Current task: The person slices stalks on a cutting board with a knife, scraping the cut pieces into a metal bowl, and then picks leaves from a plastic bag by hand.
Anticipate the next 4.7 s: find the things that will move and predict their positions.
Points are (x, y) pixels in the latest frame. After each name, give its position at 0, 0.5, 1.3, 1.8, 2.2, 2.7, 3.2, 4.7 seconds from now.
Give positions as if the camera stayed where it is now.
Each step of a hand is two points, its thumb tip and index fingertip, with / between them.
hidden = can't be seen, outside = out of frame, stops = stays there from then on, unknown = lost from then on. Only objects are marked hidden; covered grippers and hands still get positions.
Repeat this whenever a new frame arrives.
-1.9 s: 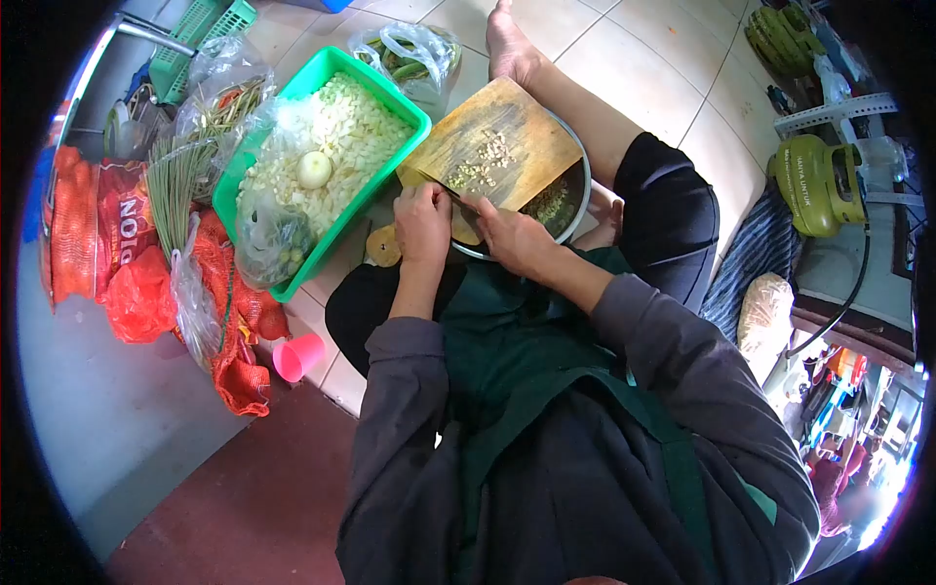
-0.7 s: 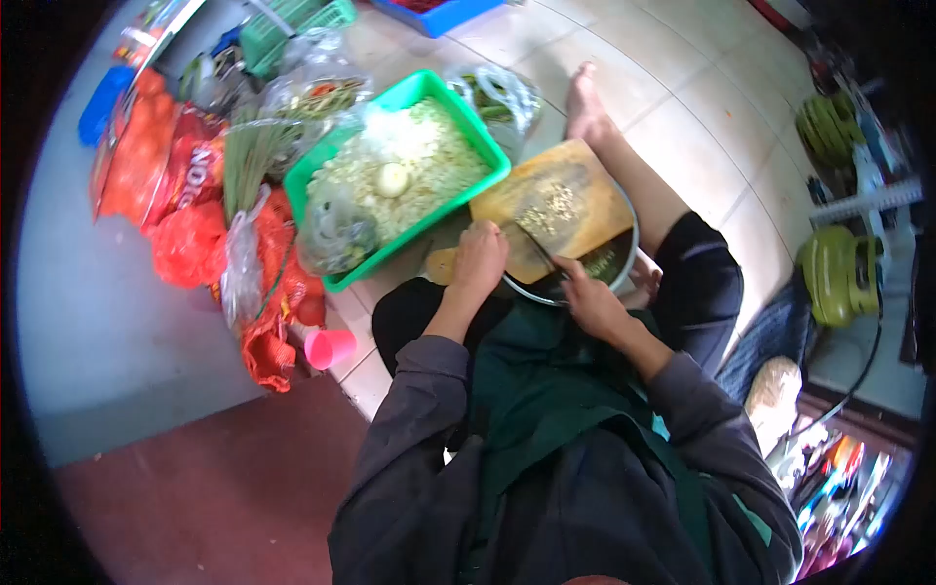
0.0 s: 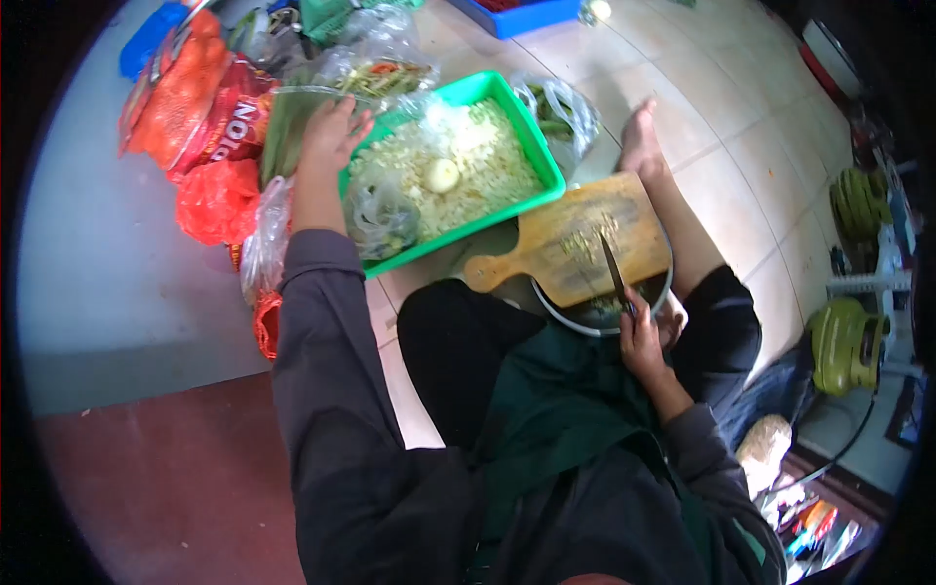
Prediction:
wooden cutting board: (588, 238) (592, 238) (583, 262) (593, 255) (610, 255) (601, 238) (587, 211) (501, 210)
kitchen knife: (616, 273) (587, 282) (604, 311) (569, 284) (618, 276) (619, 291) (624, 305) (620, 305)
left hand: (348, 95)/(355, 99) (517, 291)/(507, 252) (489, 308)/(487, 281) (492, 270)/(497, 243) (525, 248)/(538, 218) (491, 242)/(508, 205) (450, 228)/(463, 185) (403, 291)/(390, 266)
right hand: (623, 317)/(629, 289) (600, 323)/(604, 297) (613, 351)/(617, 321) (581, 339)/(582, 314) (609, 323)/(619, 300) (602, 325)/(615, 306) (614, 316)/(630, 297) (636, 318)/(636, 317)

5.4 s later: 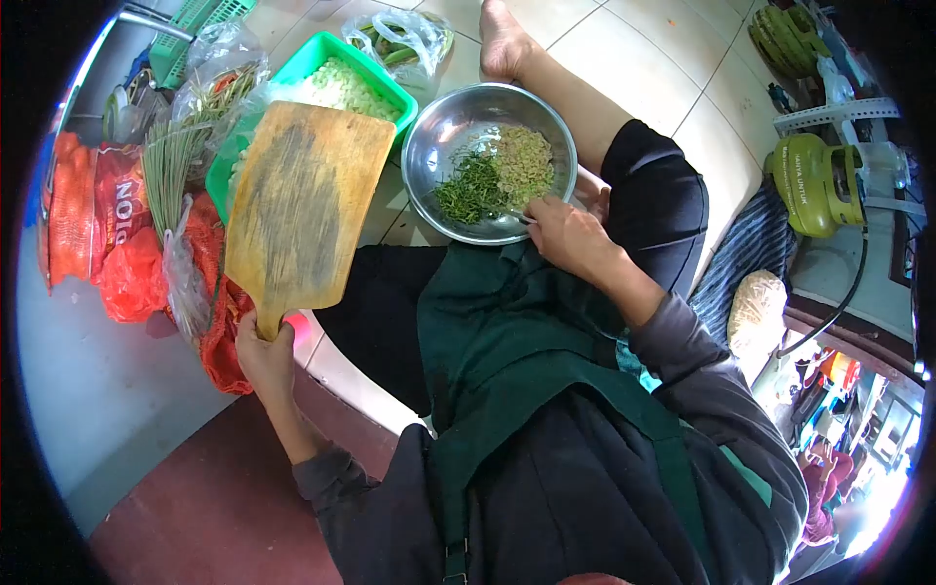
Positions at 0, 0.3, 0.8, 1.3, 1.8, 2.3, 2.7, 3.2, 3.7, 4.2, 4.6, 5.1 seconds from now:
wooden cutting board: (304, 205) (317, 201) (397, 194) (426, 169) (489, 154) (480, 149) stops
kitchen knife: (518, 215) (517, 205) (515, 207) (560, 137) (549, 145) (531, 143) (521, 152) stops
left hand: (287, 321)/(267, 310) (293, 317)/(272, 303) (327, 301)/(309, 276) (354, 270)/(335, 245) (410, 226)/(397, 206) (403, 220)/(388, 196) (405, 219)/(383, 179) (245, 219)/(242, 212) (226, 292)/(219, 287) (254, 245)/(246, 232) (275, 287)/(268, 283) (331, 288)/(327, 276)
right hand: (533, 227)/(536, 213) (548, 228)/(551, 216) (547, 230)/(550, 218) (582, 188)/(588, 164) (561, 185)/(574, 176) (548, 186)/(554, 171) (541, 190)/(550, 175) (544, 187)/(550, 174) (544, 187)/(551, 174) (542, 190)/(550, 177) stops

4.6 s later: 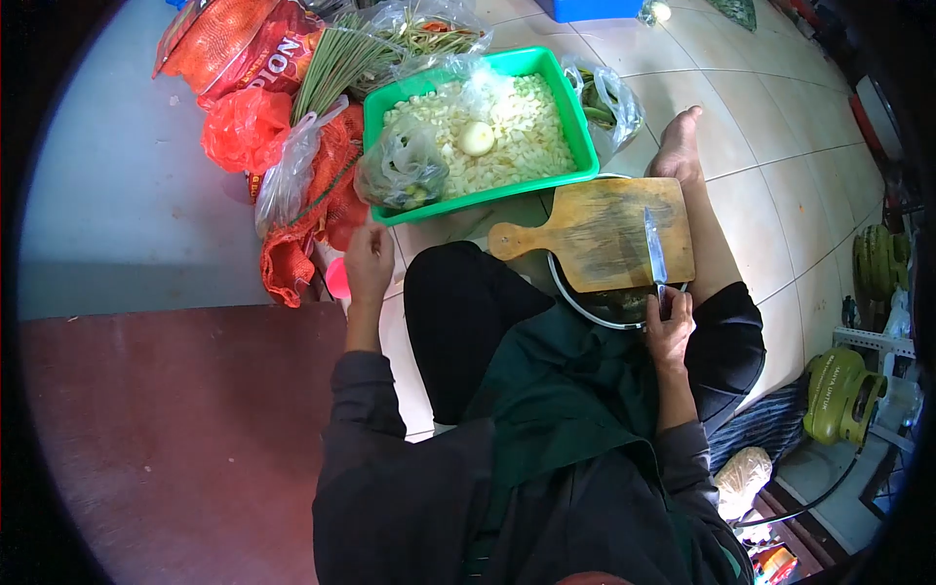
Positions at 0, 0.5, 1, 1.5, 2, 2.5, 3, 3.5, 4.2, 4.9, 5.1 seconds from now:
kitchen knife: (657, 254) (652, 256) (652, 256) (651, 255) (652, 256) (662, 277) (655, 264) (647, 270) (629, 260) (621, 219) (627, 263)
pale lemongrass stalk: (471, 227) (471, 227) (471, 227) (446, 225) (439, 220) (646, 232) (689, 258) (701, 259) (685, 247) (678, 245) (676, 246)
left hand: (386, 234)/(383, 227) (422, 265)/(425, 253) (410, 249)/(416, 238) (432, 242)/(428, 234) (397, 231)/(397, 218) (544, 213)/(544, 198) (622, 244)/(625, 237) (623, 244)/(624, 239) (618, 241)/(622, 237) stops
right hand: (651, 299)/(662, 292) (649, 302)/(660, 294) (648, 299)/(659, 293) (649, 300)/(659, 294) (649, 301)/(659, 294) (659, 299)/(665, 290) (657, 302)/(666, 288) (643, 306)/(656, 276) (631, 308)/(642, 269) (621, 276)/(630, 239) (631, 316)/(637, 278)

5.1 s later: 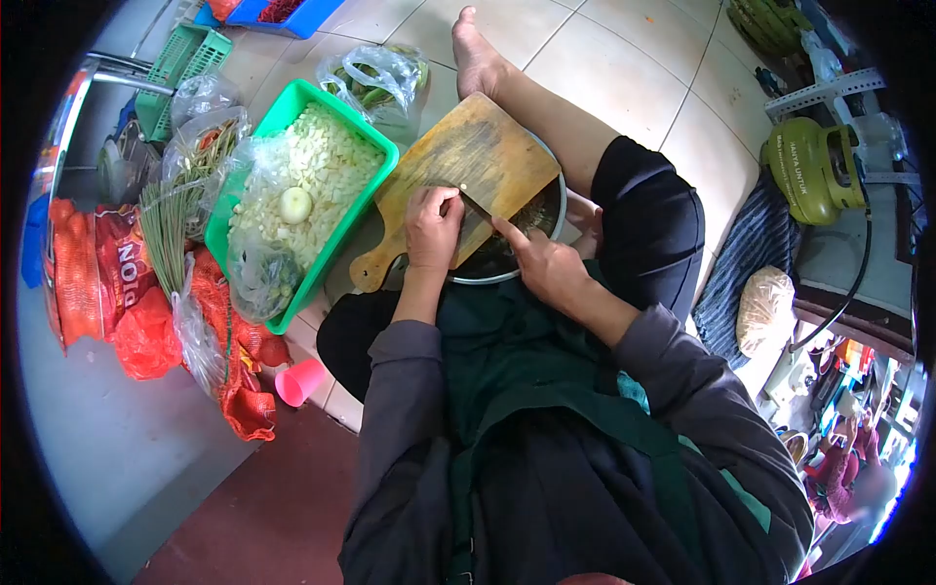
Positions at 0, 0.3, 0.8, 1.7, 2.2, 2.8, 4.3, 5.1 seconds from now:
kitchen knife: (481, 211) (476, 203) (450, 183) (475, 204) (457, 190) (474, 202) (449, 188) (457, 199)
right hand: (523, 254)/(499, 217) (513, 246)/(498, 216) (489, 223)/(470, 193) (509, 240)/(496, 213) (495, 231)/(481, 200) (509, 242)/(496, 212) (485, 226)/(473, 200) (497, 237)/(484, 210)

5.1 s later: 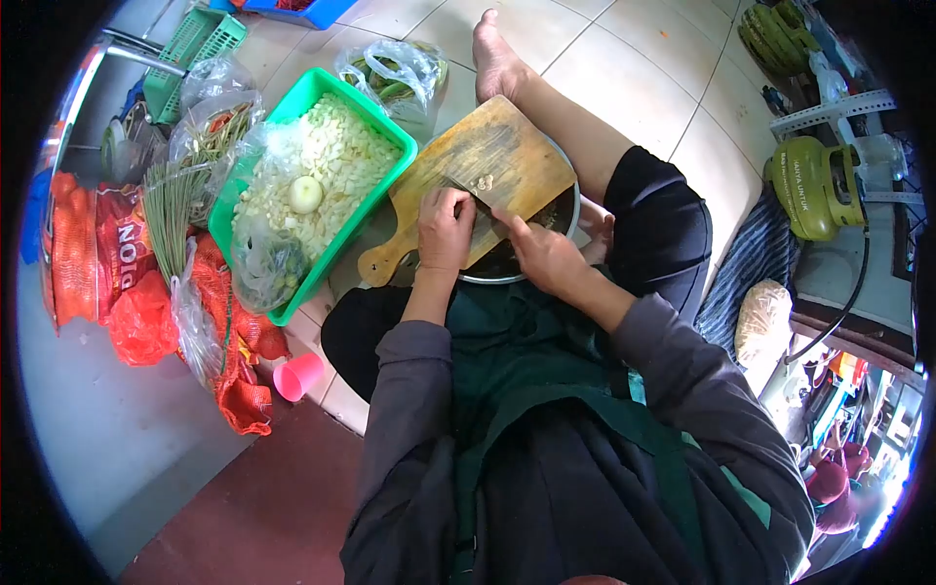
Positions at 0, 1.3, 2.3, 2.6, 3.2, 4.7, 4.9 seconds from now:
kitchen knife: (475, 197) (471, 196) (491, 215) (486, 210) (484, 213) (463, 199) (491, 219)
right hand: (513, 237)/(501, 210) (504, 232)/(493, 205) (529, 253)/(518, 226) (520, 249)/(510, 218) (520, 252)/(510, 224) (501, 239)/(489, 212) (527, 254)/(516, 223)

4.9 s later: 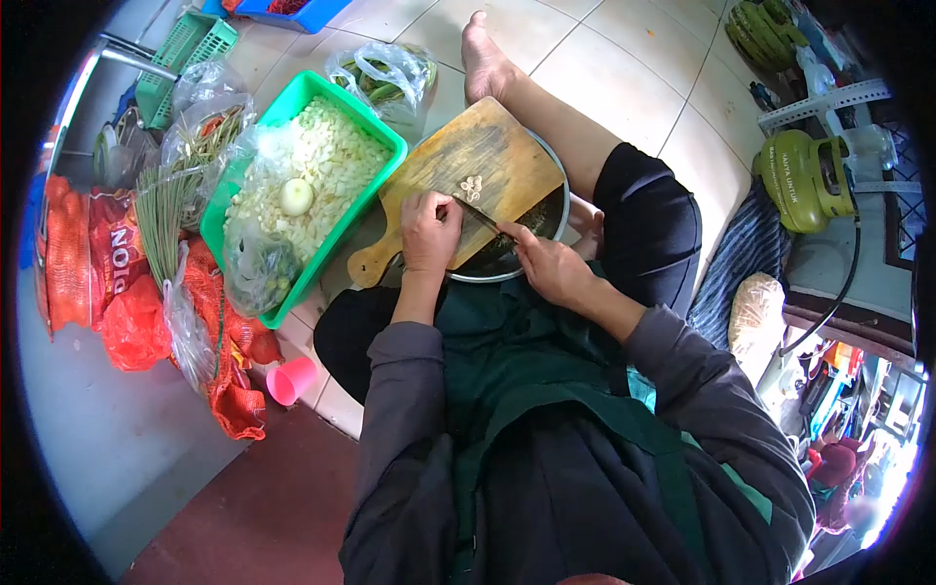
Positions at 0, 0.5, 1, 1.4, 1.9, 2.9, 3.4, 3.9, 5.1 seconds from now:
kitchen knife: (481, 216) (452, 196) (478, 212) (452, 199) (475, 215) (453, 203) (473, 216) (459, 209) (475, 220)
right hand: (518, 251)/(506, 220) (481, 228)/(470, 201) (510, 247)/(500, 216) (485, 234)/(473, 206) (509, 250)/(497, 220) (487, 238)/(475, 210) (508, 249)/(496, 220) (494, 244)/(482, 218) (510, 253)/(497, 223)

